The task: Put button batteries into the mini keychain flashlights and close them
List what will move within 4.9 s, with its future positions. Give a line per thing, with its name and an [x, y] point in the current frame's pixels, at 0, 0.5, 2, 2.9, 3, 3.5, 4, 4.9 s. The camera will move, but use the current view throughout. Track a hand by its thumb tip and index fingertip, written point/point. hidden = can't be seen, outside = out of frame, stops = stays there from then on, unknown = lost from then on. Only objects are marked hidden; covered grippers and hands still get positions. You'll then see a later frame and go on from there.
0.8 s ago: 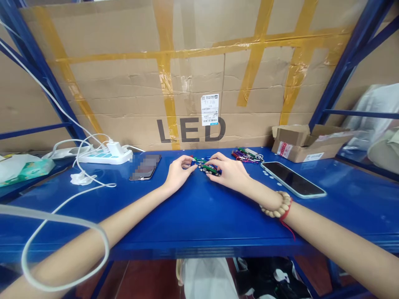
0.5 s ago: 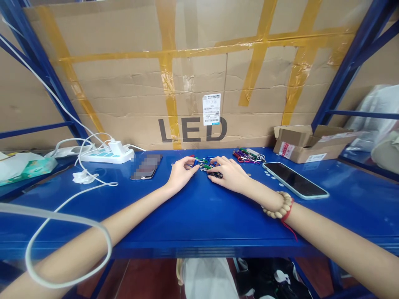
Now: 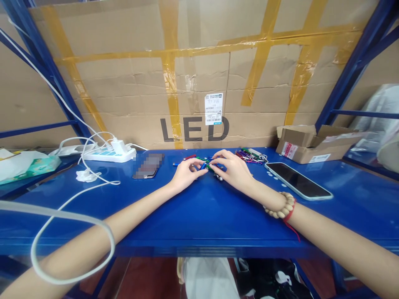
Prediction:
blue mini keychain flashlight: [203, 166] [204, 168] [188, 165] [191, 165] [191, 165] [196, 171] [199, 173] [199, 175]
left hand: [208, 171]/[205, 165] [210, 173]/[208, 166] [200, 165]/[200, 163] [199, 165]/[194, 167] [200, 165]/[195, 168] [208, 174]/[199, 178] [209, 177]/[197, 178] [211, 183]/[199, 180]
right hand: [211, 166]/[211, 167] [211, 168]/[206, 168] [210, 174]/[208, 167] [208, 176]/[206, 173] [208, 176]/[206, 173] [209, 176]/[206, 174] [209, 167]/[208, 166] [203, 175]/[203, 177]

